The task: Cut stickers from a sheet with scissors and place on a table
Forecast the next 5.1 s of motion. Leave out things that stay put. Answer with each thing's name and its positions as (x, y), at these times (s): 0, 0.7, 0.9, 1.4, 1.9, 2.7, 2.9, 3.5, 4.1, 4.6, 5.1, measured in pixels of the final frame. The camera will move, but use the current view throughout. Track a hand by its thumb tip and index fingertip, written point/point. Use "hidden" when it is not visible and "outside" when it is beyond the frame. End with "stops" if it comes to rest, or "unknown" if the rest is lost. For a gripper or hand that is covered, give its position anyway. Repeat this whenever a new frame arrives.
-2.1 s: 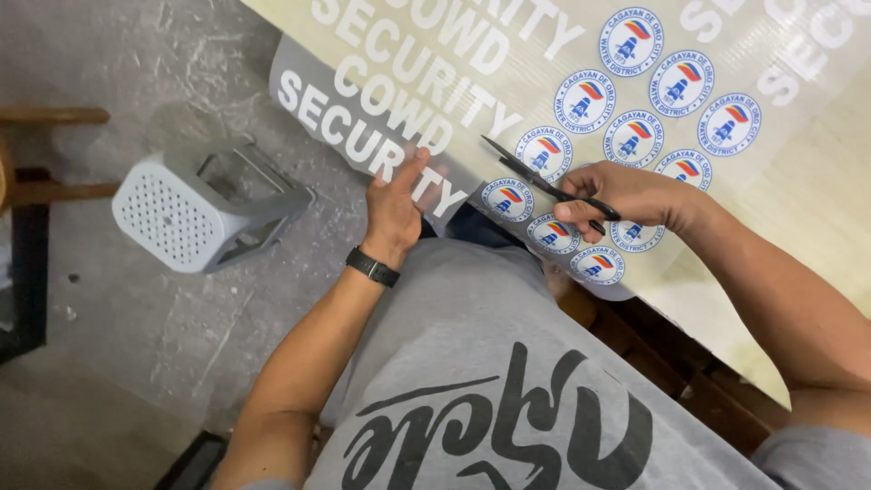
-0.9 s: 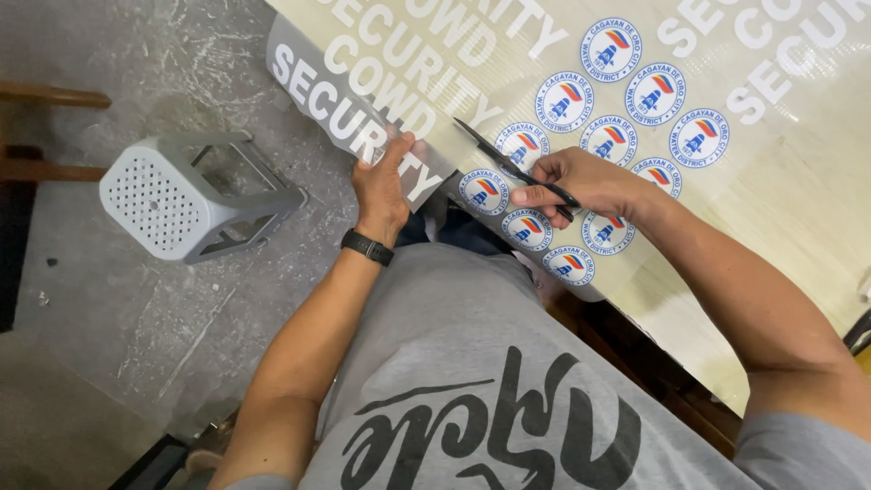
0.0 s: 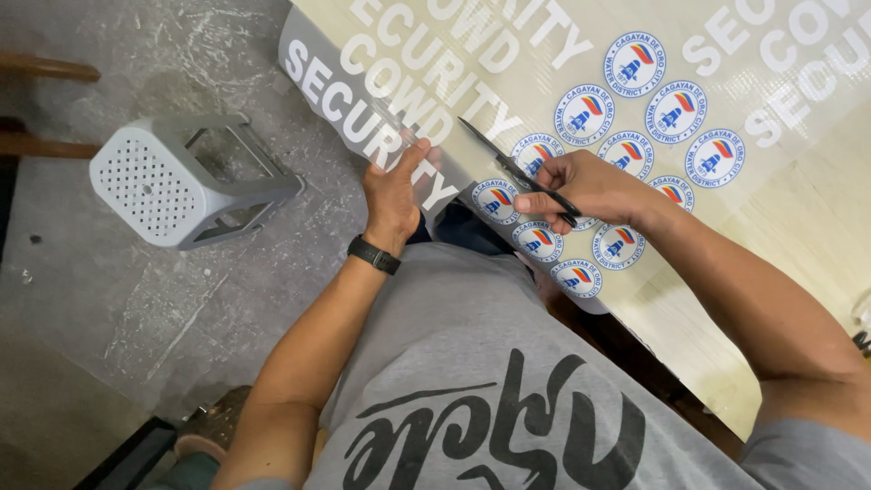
black scissors: (510, 166) (497, 153) (498, 154) (482, 143) (472, 129) (435, 98) (434, 97) (409, 73) (383, 51) (369, 33) (373, 42)
large clear sticker sheet with lettering and round logos: (578, 93) (578, 84) (576, 85) (573, 82) (568, 72) (563, 53) (564, 49) (565, 45) (568, 44) (568, 32) (570, 33)
right hand: (514, 208)/(541, 209) (492, 189)/(520, 192) (494, 188)/(521, 192) (476, 178)/(504, 182) (469, 163)/(495, 165) (429, 128)/(462, 136) (432, 133)/(463, 133) (405, 108)/(441, 110) (377, 88)/(421, 89) (360, 63)/(410, 76) (365, 87)/(414, 86)

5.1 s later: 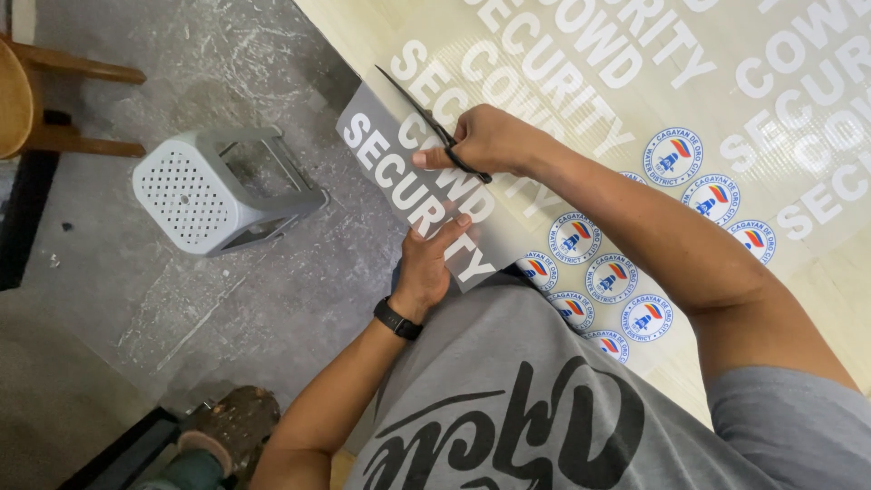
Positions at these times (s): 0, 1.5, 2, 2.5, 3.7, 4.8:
black scissors: (431, 121) (712, 126) (833, 230) (476, 291) (594, 227) (555, 208)
large clear sticker sheet with lettering and round logos: (619, 136) (616, 137) (600, 156) (548, 183) (592, 150) (607, 139)
COWD SECURITY sticker piece: (422, 180) (661, 162) (720, 198) hidden (704, 207) (704, 207)
left hand: (472, 218)/(458, 200) (489, 154)/(474, 168) (466, 164)/(459, 200) (480, 207)/(475, 218) (509, 176)/(491, 186) (524, 177)/(502, 180)
right hand: (420, 162)/(464, 160) (732, 179)/(741, 160) (801, 210)/(842, 228) (445, 308)/(451, 315) (598, 261)/(612, 269) (549, 214)/(516, 238)

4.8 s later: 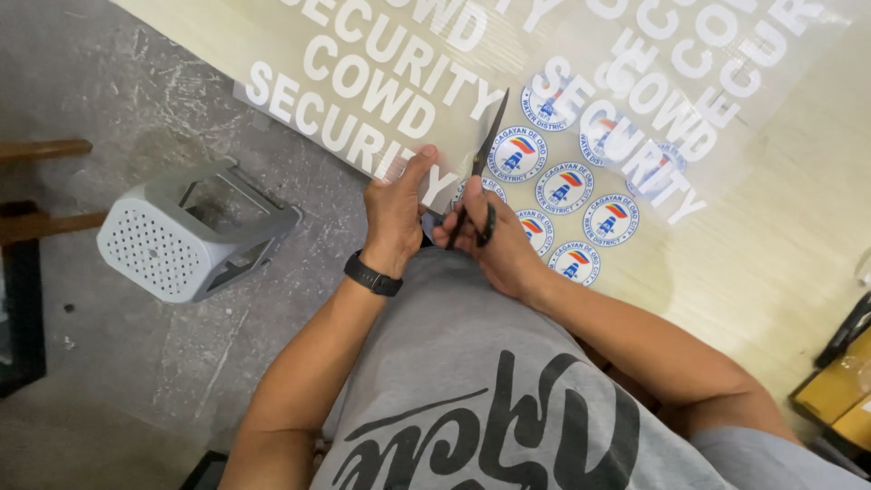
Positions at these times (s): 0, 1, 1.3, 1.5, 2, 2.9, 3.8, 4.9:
black scissors: (479, 166) (475, 177) (484, 166) (503, 175) (519, 153) (503, 158) (476, 136) (443, 118)
large clear sticker sheet with lettering and round logos: (510, 82) (504, 101) (505, 89) (503, 83) (513, 79) (520, 75) (522, 60) (519, 47)
left hand: (438, 144)/(423, 152) (438, 160)/(427, 156) (433, 157)/(423, 151) (432, 155)/(418, 149) (437, 154)/(412, 145) (434, 158)/(412, 145) (440, 165)/(418, 149) (444, 166)/(422, 141)
right hand: (471, 175)/(454, 207) (455, 178)/(453, 210) (462, 180)/(467, 208) (502, 202)/(508, 227) (533, 186)/(556, 191) (519, 200)/(537, 196) (481, 171)/(505, 170) (454, 158)/(479, 154)

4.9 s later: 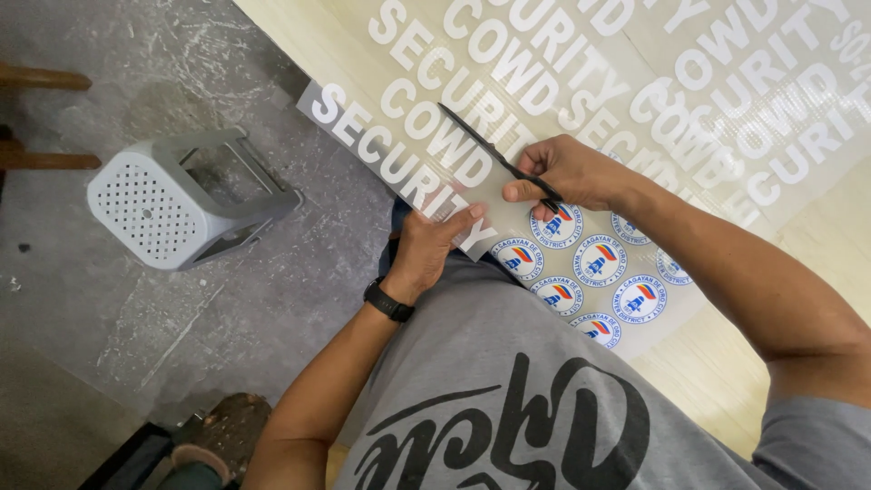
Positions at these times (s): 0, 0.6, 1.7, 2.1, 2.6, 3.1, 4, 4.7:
black scissors: (498, 157) (481, 146) (430, 105) (415, 92) (396, 84) (686, 75) (675, 109) (743, 132)
large clear sticker sheet with lettering and round logos: (592, 109) (586, 103) (583, 91) (581, 86) (598, 102) (662, 157) stops
COWD SECURITY sticker piece: (664, 143) (664, 143) (664, 143) (664, 143) (664, 143) (665, 170) (666, 212) (706, 244)
COWD SECURITY sticker piece: (415, 157) (407, 157) (406, 160) (404, 159) (416, 165) (700, 143) (677, 179) (719, 223)
left hand: (492, 204)/(472, 173) (485, 209)/(468, 182) (474, 215)/(467, 185) (474, 215)/(470, 191) (481, 225)/(476, 199) (556, 123)/(546, 114) (599, 141)/(588, 70) (587, 172)/(637, 127)
right hand: (501, 197)/(524, 197) (484, 188)/(510, 181) (432, 145)/(466, 142) (416, 133)/(449, 127) (408, 147)/(439, 119) (695, 123)/(702, 94) (648, 170)/(697, 144) (674, 193)/(752, 162)

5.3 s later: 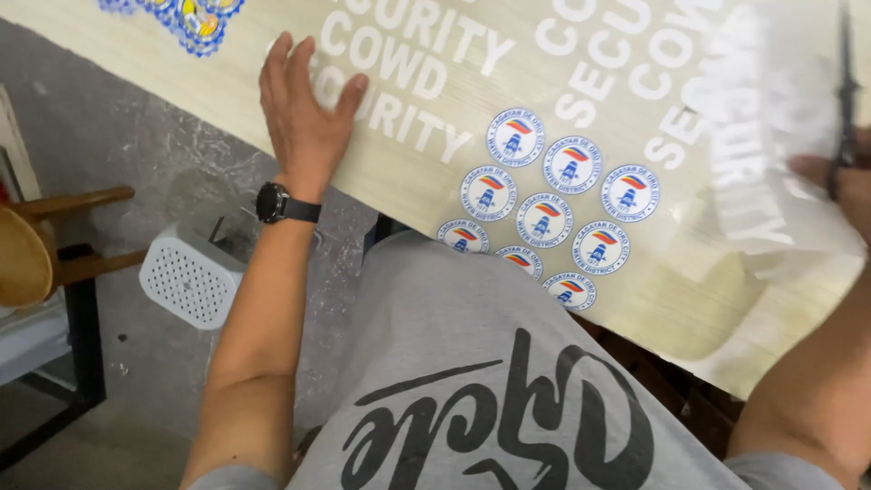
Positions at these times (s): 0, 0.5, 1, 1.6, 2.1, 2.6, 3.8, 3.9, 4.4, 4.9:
black scissors: (845, 93) (840, 172) (441, 221) (455, 192) (464, 180) (476, 151) (506, 64) (501, 65) (516, 79) (575, 139)
large clear sticker sheet with lettering and round logos: (510, 95) (484, 117) (456, 126) (465, 127) (471, 111) (482, 90) (481, 48) (468, 46) (500, 49) (520, 57)
COWD SECURITY sticker piece: (749, 143) (829, 71) stops
COWD SECURITY sticker piece: (762, 129) (834, 61) stops
left hand: (366, 78)/(321, 41) (439, 153)/(434, 97) (415, 111)/(448, 95) (429, 143)/(456, 137) (435, 148)/(458, 140) (437, 148)/(459, 137) (426, 133)/(448, 129) (416, 135)/(441, 131) (394, 154)/(432, 170) (429, 102)/(433, 128)
right hand: (766, 148)/(825, 145) (775, 194)/(800, 191) (436, 241)/(425, 256) (434, 191)/(439, 220) (442, 180)/(446, 206) (455, 149)/(455, 179) (484, 54)/(495, 102) (472, 70)/(486, 105) (478, 103)/(499, 117) (590, 176)/(603, 174)

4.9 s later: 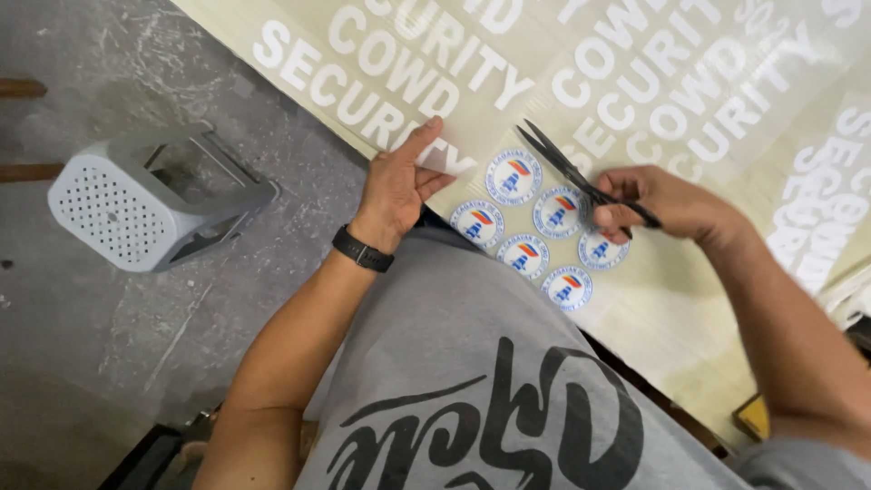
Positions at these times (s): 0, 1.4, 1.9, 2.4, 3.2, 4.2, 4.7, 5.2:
black scissors: (574, 177) (527, 136) (516, 128) (498, 117) (461, 86) (448, 82) (434, 71) (421, 61)
large clear sticker sheet with lettering and round logos: (544, 95) (553, 74) (556, 62) (551, 58) (546, 45) (548, 38) stops
left hand: (439, 113)/(435, 134) (445, 119)/(429, 147) (441, 119)/(433, 144) (440, 124)/(434, 145) (442, 131)/(435, 140) (445, 127)/(435, 127) stops
right hand: (582, 219)/(592, 216) (544, 187)/(561, 177) (529, 174)/(546, 165) (510, 163)/(533, 156) (472, 136)/(501, 130) (457, 127)/(484, 120) (444, 116)/(477, 108) (428, 110)/(463, 101)

